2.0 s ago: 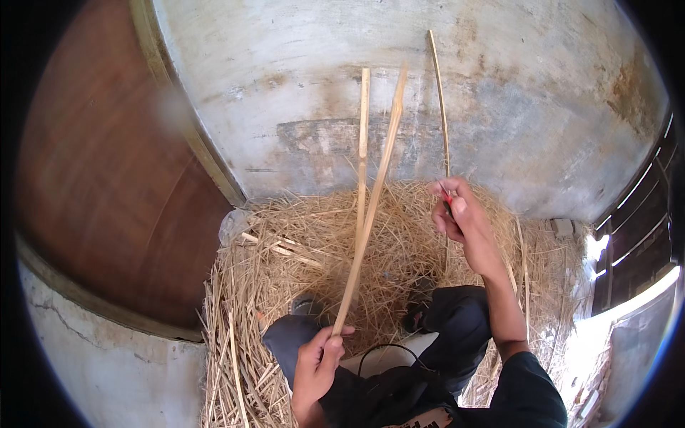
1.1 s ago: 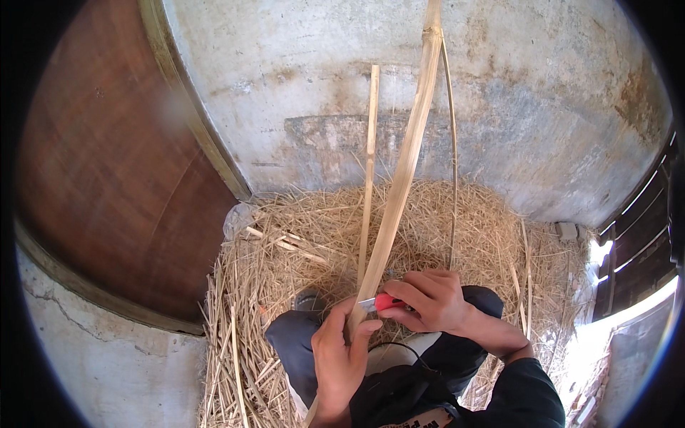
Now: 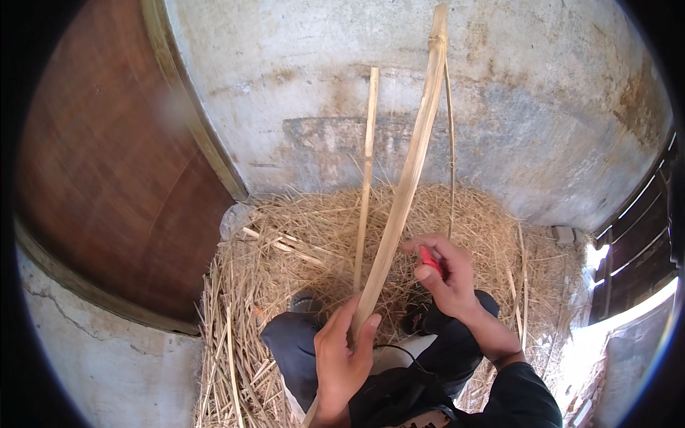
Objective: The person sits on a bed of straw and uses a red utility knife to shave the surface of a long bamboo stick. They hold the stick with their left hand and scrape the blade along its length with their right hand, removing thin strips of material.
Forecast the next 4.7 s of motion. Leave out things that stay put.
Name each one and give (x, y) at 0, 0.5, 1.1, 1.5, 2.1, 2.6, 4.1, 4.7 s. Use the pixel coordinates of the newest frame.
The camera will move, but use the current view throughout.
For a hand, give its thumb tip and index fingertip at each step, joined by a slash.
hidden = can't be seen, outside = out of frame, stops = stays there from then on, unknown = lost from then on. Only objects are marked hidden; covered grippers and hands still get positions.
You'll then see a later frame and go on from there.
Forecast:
long split bamboo stick: (397, 217) (429, 223) (399, 219) (401, 218) (400, 217) (397, 219) (401, 264) (388, 233)
red utility knife: (428, 259) (443, 246) (394, 307) (384, 311) (386, 305) (389, 293) (474, 151) (385, 318)
left hand: (375, 319)/(362, 298) (383, 321)/(369, 299) (383, 323)/(363, 296) (380, 318)/(361, 293) (372, 313)/(362, 296) (366, 320)/(356, 308) (351, 379)/(349, 373) (353, 347)/(359, 342)
right hand: (407, 272)/(408, 249) (411, 264)/(399, 252) (388, 315)/(395, 290) (378, 321)/(389, 294) (383, 312)/(391, 291) (383, 303)/(395, 283) (469, 151)/(468, 149) (380, 329)/(388, 309)

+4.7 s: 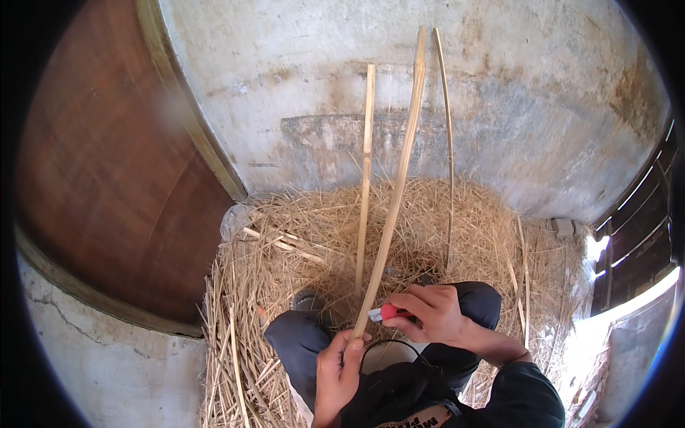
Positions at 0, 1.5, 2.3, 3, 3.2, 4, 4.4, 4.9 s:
long split bamboo stick: (390, 227) (405, 243) (402, 273) (397, 232) (406, 234) (404, 245) (411, 249) (414, 241)
red utility knife: (390, 311) (426, 241) (492, 128) (395, 303) (395, 311) (430, 253) (457, 241) (406, 306)
left hand: (358, 341)/(364, 337) (367, 356)/(367, 350) (348, 388)/(358, 395) (364, 332)/(364, 332) (373, 334)/(367, 329) (371, 343)/(362, 344) (374, 352)/(363, 348) (379, 341)/(365, 335)
right hand: (385, 323)/(393, 302) (417, 251)/(424, 237) (484, 119)/(483, 127) (388, 314)/(397, 294) (389, 320)/(398, 297) (420, 262)/(429, 248) (442, 247)/(449, 235) (397, 317)/(409, 295)

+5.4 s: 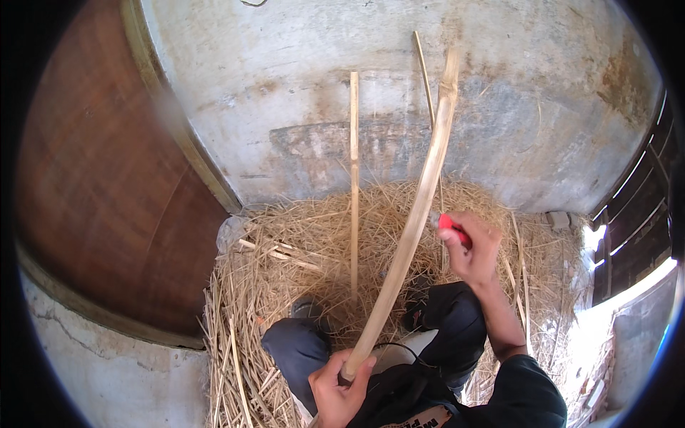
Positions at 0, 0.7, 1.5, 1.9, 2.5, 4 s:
long split bamboo stick: (401, 260) (394, 243) (391, 253) (408, 270) (405, 281) (348, 280)
red utility knife: (448, 225) (388, 315) (394, 304) (450, 206) (462, 168) (420, 179)
left hand: (372, 358)/(361, 351) (370, 344)/(358, 339) (364, 354)/(357, 347) (372, 375)/(363, 369) (366, 382)/(360, 376) (315, 366)/(306, 364)
right hand: (435, 232)/(443, 221) (383, 323)/(392, 303) (387, 310)/(398, 291) (444, 210)/(444, 199) (454, 170)/(460, 166) (412, 183)/(419, 151)

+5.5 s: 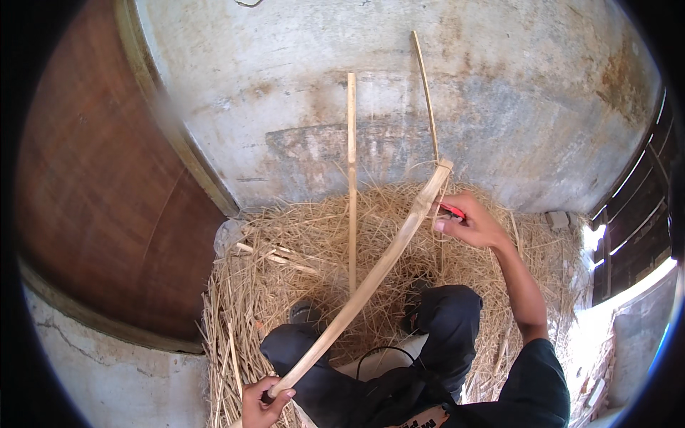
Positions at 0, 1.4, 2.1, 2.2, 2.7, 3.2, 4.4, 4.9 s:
long split bamboo stick: (362, 296) (307, 265) (406, 272) (389, 266) (335, 243) (335, 247) (379, 242) (383, 246)
red utility knife: (453, 211) (496, 247) (480, 281) (466, 259) (414, 226) (418, 229) (408, 294) (373, 320)
left hand: (291, 390)/(287, 386) (295, 368)/(291, 369) (379, 351)/(369, 348) (364, 344)/(356, 343) (326, 332)/(320, 344) (327, 335)/(323, 344) (361, 334)/(348, 326) (363, 335)/(350, 323)
right hand: (435, 221)/(437, 223) (479, 249)/(474, 241) (473, 282)/(465, 290) (452, 259)/(450, 272) (408, 236)/(414, 236) (414, 240)/(427, 240) (400, 299)/(407, 282) (373, 330)/(377, 305)

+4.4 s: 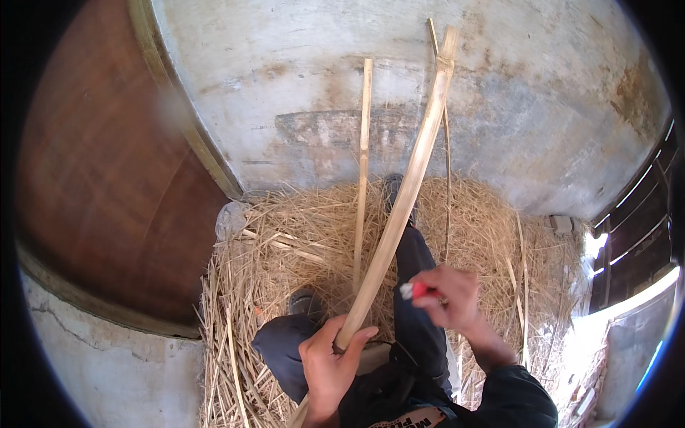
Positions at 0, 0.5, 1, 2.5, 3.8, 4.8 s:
long split bamboo stick: (393, 233) (397, 238) (394, 235) (377, 247) (368, 272) (355, 293)
red utility knife: (420, 289) (383, 314) (383, 313) (375, 309) (394, 247) (434, 184)
left hand: (370, 328)/(356, 319) (372, 329)/(358, 316) (370, 324)/(359, 315) (350, 335)/(346, 336) (343, 361)/(339, 360) (334, 377)/(336, 385)
right hand: (411, 294)/(420, 276) (382, 325)/(388, 299) (380, 322)/(388, 299) (373, 321)/(380, 297) (389, 259)/(397, 241) (431, 183)/(420, 190)

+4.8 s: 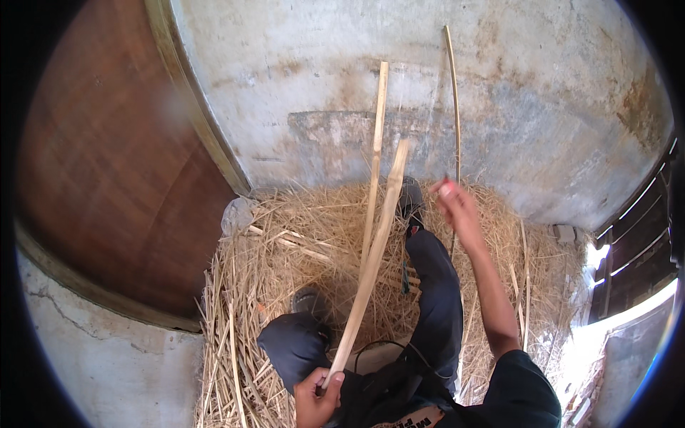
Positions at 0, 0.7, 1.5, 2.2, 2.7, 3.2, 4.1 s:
long split bamboo stick: (364, 291) (385, 276) (390, 268) (378, 273) (379, 293) (384, 286) (377, 282)
red utility knife: (446, 186) (436, 241) (401, 301) (386, 306) (417, 234) (418, 269) (389, 295)
left hand: (340, 375)/(341, 383) (368, 335)/(368, 329) (369, 322)/(377, 340) (374, 319)/(365, 323) (367, 333)/(366, 343) (367, 329)/(370, 348) (364, 325)/(369, 349)
right hand: (443, 185)/(432, 192) (400, 253)/(396, 243) (395, 314)/(402, 287) (385, 314)/(394, 293) (411, 244)/(424, 226) (405, 282)/(411, 260) (386, 305)/(397, 283)

